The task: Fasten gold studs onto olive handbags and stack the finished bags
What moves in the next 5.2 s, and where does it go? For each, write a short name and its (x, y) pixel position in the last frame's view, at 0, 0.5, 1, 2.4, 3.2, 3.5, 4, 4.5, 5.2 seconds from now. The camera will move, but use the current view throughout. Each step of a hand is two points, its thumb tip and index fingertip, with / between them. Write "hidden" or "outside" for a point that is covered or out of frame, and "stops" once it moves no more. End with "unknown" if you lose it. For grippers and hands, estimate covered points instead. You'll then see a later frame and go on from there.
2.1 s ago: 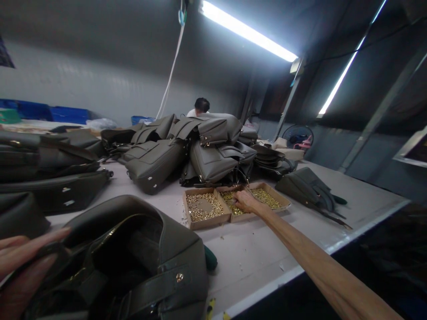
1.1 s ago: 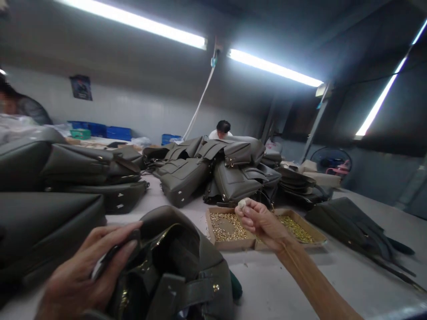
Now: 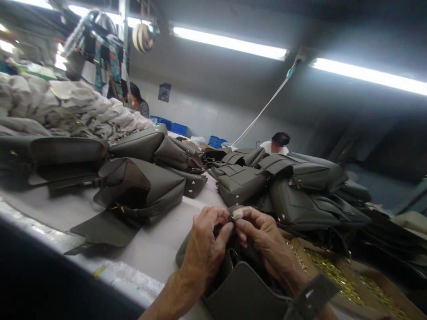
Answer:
olive handbag: (240, 280) (239, 281) (237, 283) (244, 285) (242, 291) (239, 294) (248, 293) (245, 269) (238, 274)
small gold stud: (232, 217) (232, 219) (230, 218) (235, 223) (235, 222) (235, 222) (235, 219) (226, 227) (214, 237)
left hand: (229, 224)/(231, 220) (229, 220)/(232, 219) (227, 221)/(229, 218) (230, 225)/(237, 224) (221, 241)/(232, 223) (202, 257)/(217, 235) (209, 242)/(215, 229) (209, 217)/(214, 217) (208, 223)/(211, 219)
right hand: (236, 220)/(235, 220) (234, 219)/(234, 223) (234, 219)/(233, 223) (237, 224)/(237, 231) (235, 224)/(234, 228) (235, 220)/(235, 224) (237, 219)/(237, 221) (226, 236)/(222, 233) (219, 239)/(216, 238)

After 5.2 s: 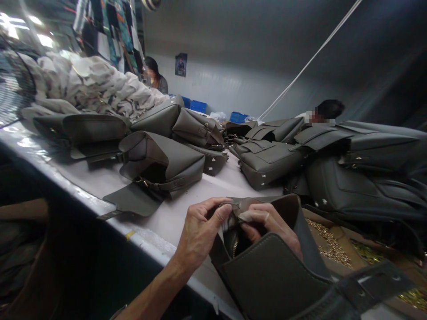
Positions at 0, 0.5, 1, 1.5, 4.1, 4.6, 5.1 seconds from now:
olive handbag: (270, 267) (268, 258) (268, 261) (269, 258) (242, 274) (244, 281) (240, 295)
left hand: (231, 204)/(235, 199) (235, 203)/(240, 198) (238, 203)/(241, 197) (238, 204)/(242, 198) (250, 219)/(246, 227) (245, 220)/(246, 217) (245, 221)/(239, 229)
right hand: (245, 223)/(242, 222) (243, 221)/(241, 220) (243, 217)/(244, 216) (240, 214)/(250, 220) (307, 287)/(273, 255) unknown

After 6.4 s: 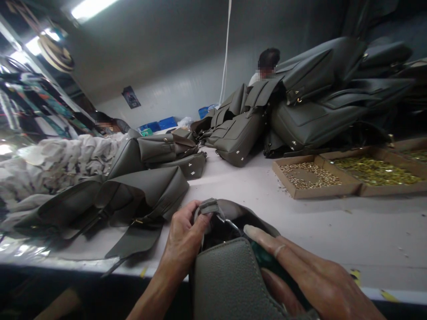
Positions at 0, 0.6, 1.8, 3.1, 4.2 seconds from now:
olive handbag: (230, 268) (234, 270) (232, 270) (224, 257) (220, 255)
green-handled tool: (264, 255) (267, 253) (261, 259) (229, 229) (248, 235)
left hand: (214, 207)/(214, 212) (216, 208)/(215, 213) (215, 208)/(215, 212) (206, 204)/(204, 206) (205, 202)/(207, 199)
right hand: (269, 261)/(244, 223) (270, 256)/(243, 224) (265, 258)/(244, 226) (234, 224)/(224, 219) (262, 249)/(230, 230)

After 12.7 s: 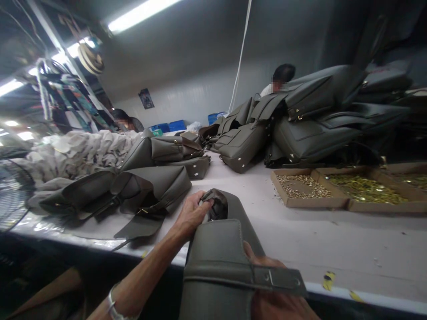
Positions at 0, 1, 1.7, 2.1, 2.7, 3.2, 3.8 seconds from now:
olive handbag: (217, 258) (217, 249) (222, 265) (214, 232) (222, 225) (209, 236) (197, 249)
green-handled tool: hidden (226, 219) (225, 219) (289, 246) (298, 239) stops
left hand: (217, 199)/(217, 203) (218, 197)/(222, 196) (215, 202)/(222, 196) (209, 174)/(218, 170) (231, 163)/(243, 158) (226, 188)/(220, 205) (222, 195)/(208, 207)
right hand: (241, 284)/(219, 249) (235, 247)/(221, 213) (226, 245)/(221, 210) (283, 250)/(268, 219) (262, 185)/(262, 168) (232, 203)/(224, 197) (221, 222)/(213, 212)

